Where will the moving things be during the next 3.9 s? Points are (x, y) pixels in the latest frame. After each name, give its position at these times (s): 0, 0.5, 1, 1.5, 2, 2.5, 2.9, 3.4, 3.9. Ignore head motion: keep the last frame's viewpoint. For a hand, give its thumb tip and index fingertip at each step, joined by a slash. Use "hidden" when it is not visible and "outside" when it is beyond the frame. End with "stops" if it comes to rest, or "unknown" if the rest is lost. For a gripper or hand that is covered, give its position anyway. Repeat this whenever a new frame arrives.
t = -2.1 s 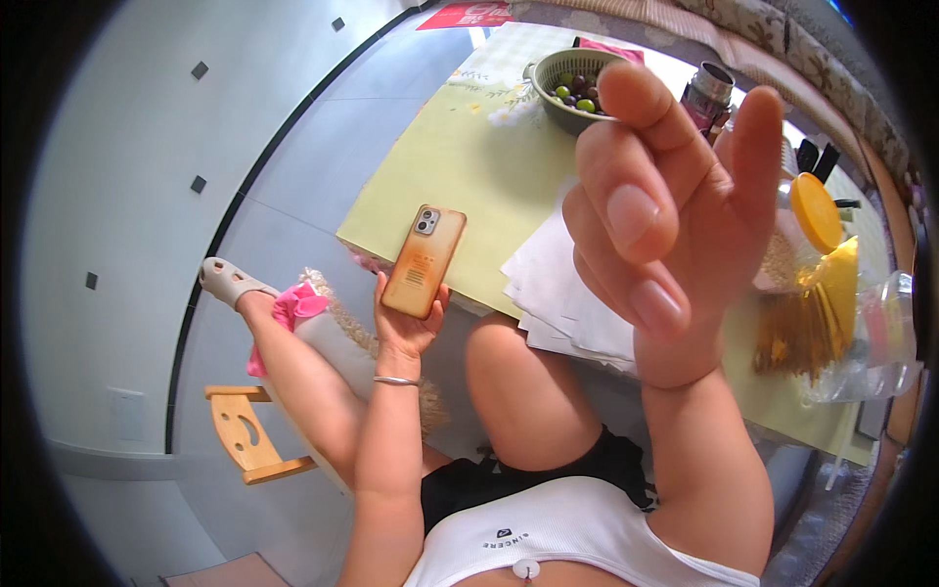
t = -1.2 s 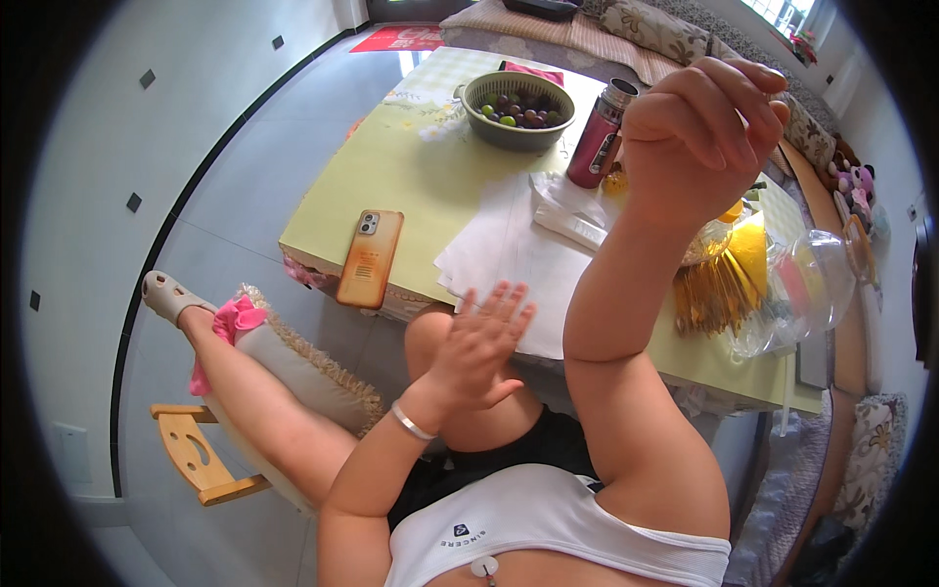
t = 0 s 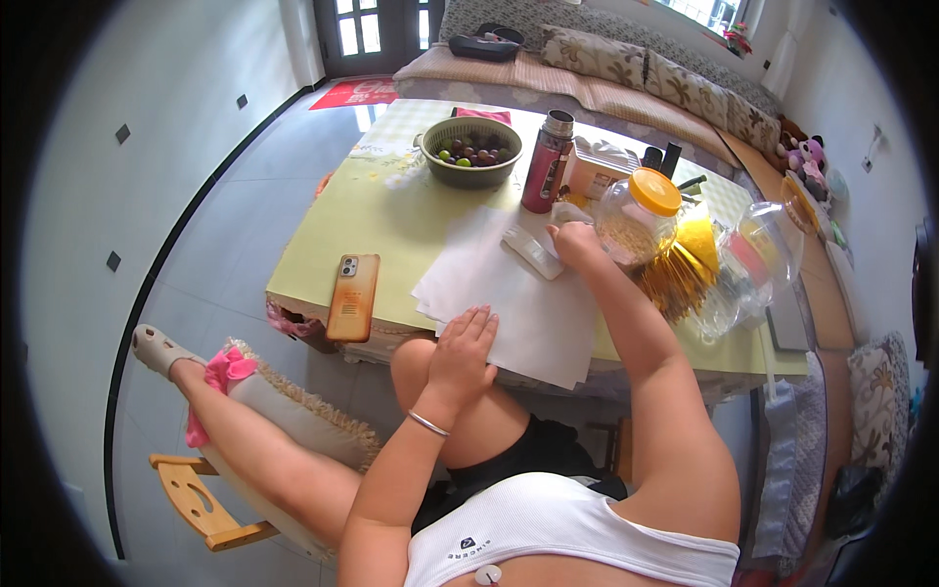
small white oblong case: (533, 251) (513, 247) (536, 251) (529, 244) (625, 304) (632, 313) stops
stack of white-backed foil paper: (509, 296) (502, 298) (508, 295) (508, 294) (510, 288) (505, 288) (498, 278) stops
left hand: (488, 361)/(492, 317) (491, 367)/(499, 321) (492, 365)/(495, 317) (487, 367)/(493, 319) (497, 364)/(503, 315) (483, 344)/(497, 312) (464, 328)/(422, 274) (457, 319)/(415, 280) (432, 320)/(423, 294)
right hand: (543, 226)/(560, 239) (520, 260)/(527, 241) (577, 285)/(581, 254) (544, 255)/(540, 235) (624, 320)/(631, 293) (575, 311)/(587, 285) (573, 270)/(571, 264) (554, 252)/(551, 249) (501, 346)/(493, 286)

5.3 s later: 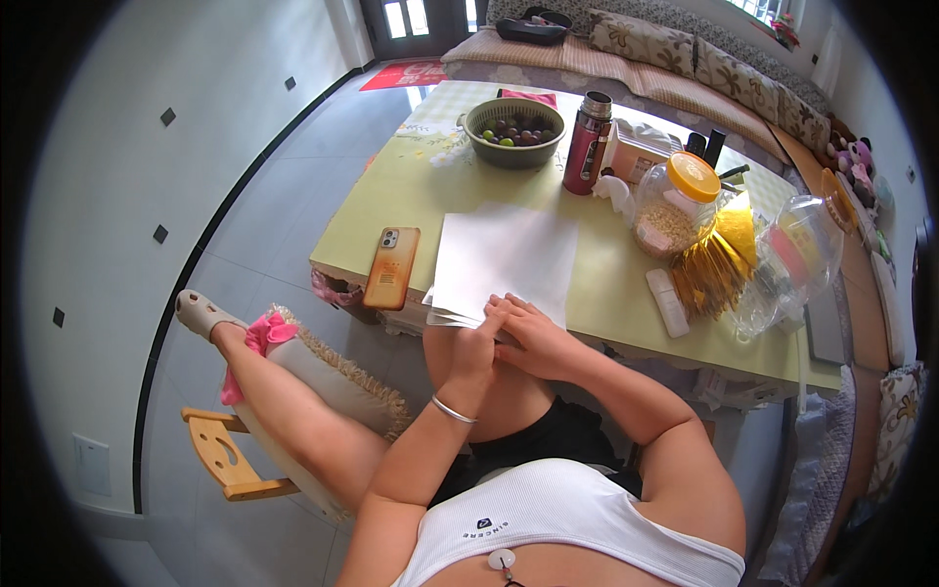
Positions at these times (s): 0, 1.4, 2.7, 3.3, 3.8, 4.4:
stack of white-backed foil paper: (503, 267) (536, 229) (522, 252) (523, 248) stops
left hand: (502, 305)/(499, 296) (473, 220)/(473, 208) (483, 293)/(475, 282) (519, 315)/(493, 272) (535, 327)/(513, 278) (537, 328)/(513, 279)
right hand: (496, 343)/(488, 305) (597, 220)/(590, 212) (560, 239)/(557, 220) (558, 220)/(562, 199) (568, 158)/(602, 139) (558, 156)/(580, 141)

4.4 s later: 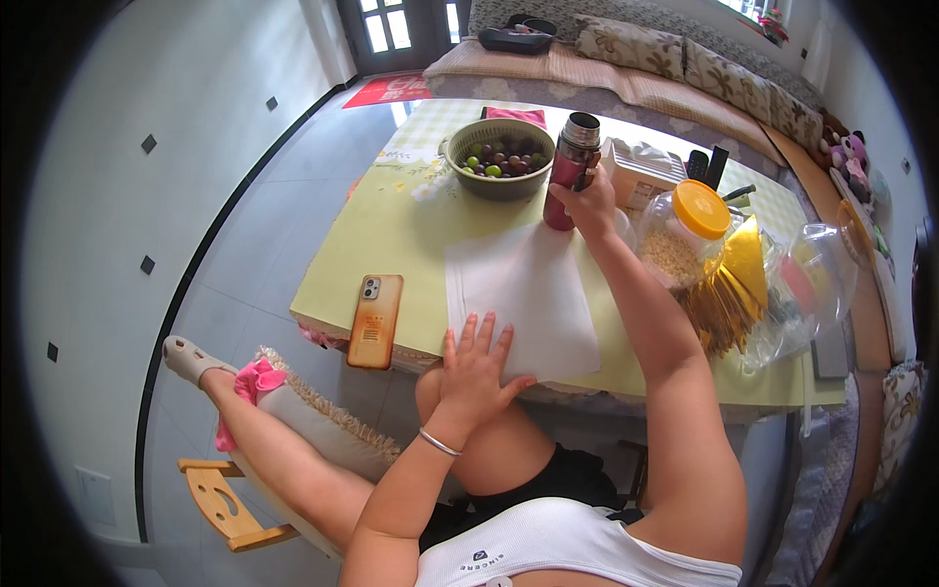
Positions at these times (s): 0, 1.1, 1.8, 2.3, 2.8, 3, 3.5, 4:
small white oblong case: hidden (658, 331) (494, 254) (505, 243) stops
left hand: (534, 379)/(508, 327) (535, 383)/(505, 325) (507, 387)/(501, 340) (511, 391)/(505, 345) (512, 396)/(507, 348) unknown
right hand: (553, 186)/(576, 168) (662, 345)/(670, 318) (511, 255)/(500, 248) (513, 170)/(508, 168) (493, 167)/(489, 165) (494, 167)/(493, 165) (483, 279)/(448, 238) (544, 500)/(442, 456)

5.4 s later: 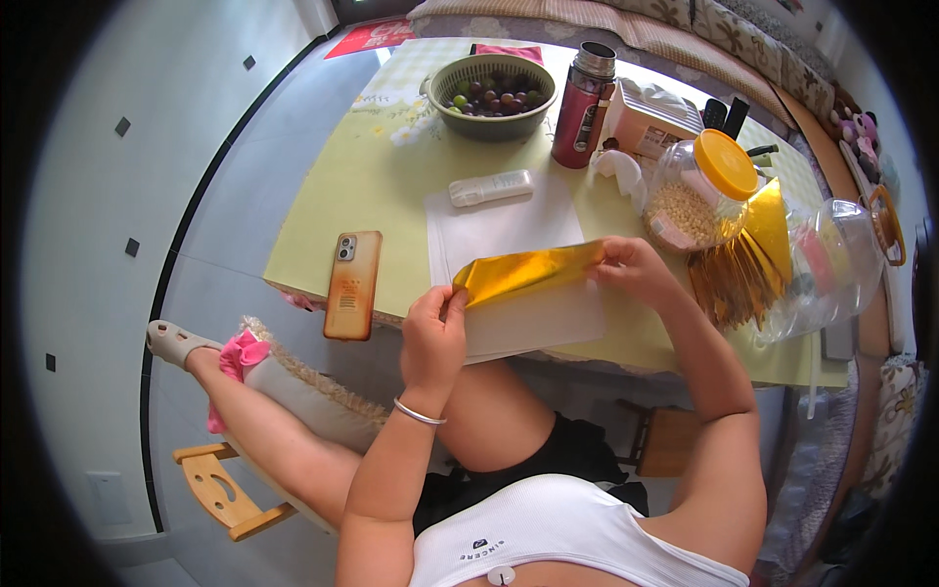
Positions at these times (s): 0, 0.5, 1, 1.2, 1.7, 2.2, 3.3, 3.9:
gold foil sheet with white back: (528, 274) (510, 255) (511, 261) (508, 262) (512, 259) (513, 262) (511, 269) (516, 287)
left hand: (459, 295)/(455, 297) (459, 274)/(439, 258) (460, 282)/(437, 254) (456, 283)/(436, 254) (504, 313)/(515, 274) (494, 345)/(476, 278) (449, 264)/(454, 270) (453, 285)/(445, 294)
right hand: (585, 272)/(580, 263) (567, 249)/(575, 253) (566, 250)/(580, 252) (564, 251)/(577, 251) (564, 255)/(576, 220) (563, 317)/(568, 257) (576, 238)/(571, 243) (576, 266)/(582, 274)

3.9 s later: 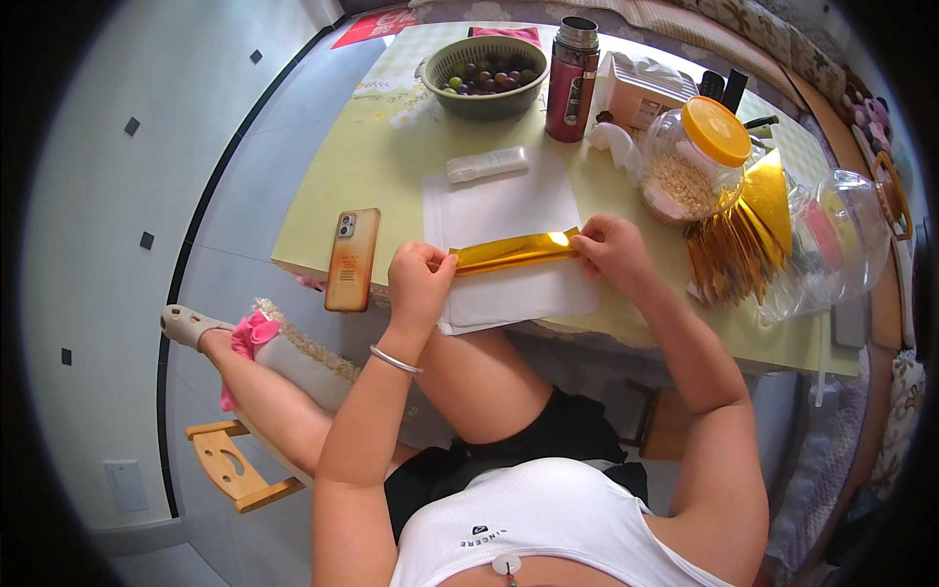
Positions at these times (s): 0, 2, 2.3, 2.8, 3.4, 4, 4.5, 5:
gold foil sheet with white back: (512, 258) (509, 263) (536, 255) (533, 280) (506, 274) (507, 269) stops
left hand: (450, 257)/(442, 266) (486, 300)/(458, 261) (508, 268)/(503, 265) (488, 260)/(502, 251) (479, 332)/(483, 305) (465, 283)/(453, 279) (521, 335)/(512, 277) (522, 339)/(510, 280)
right hand: (573, 238)/(579, 246) (580, 268)/(568, 239) (576, 256)/(570, 244) (584, 255)/(571, 220) (553, 307)/(549, 298) (550, 258)/(563, 255) stops

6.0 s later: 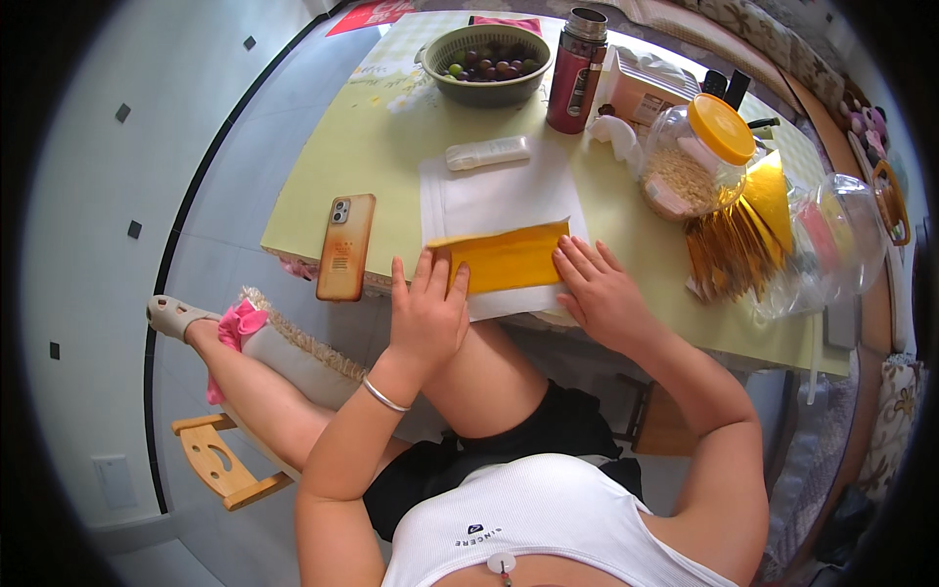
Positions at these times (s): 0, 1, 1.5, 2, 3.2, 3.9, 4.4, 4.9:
gold foil sheet with white back: (502, 258) (498, 239) (488, 237) (482, 248) (500, 246) (496, 248) (504, 255) (511, 259)
left hand: (465, 306)/(462, 267) (503, 263)/(491, 269) (500, 258)/(489, 268) (442, 288)/(451, 266) (473, 267)/(456, 231) (471, 301)/(472, 275) (477, 262)/(468, 235) (495, 279)/(496, 251)
right hand: (559, 300)/(563, 251) (532, 248)/(536, 228) (509, 320)/(511, 244) (522, 332)/(489, 282) (511, 280)/(491, 258) (517, 283)/(491, 254) (535, 245)/(507, 195) (533, 247)/(519, 227)

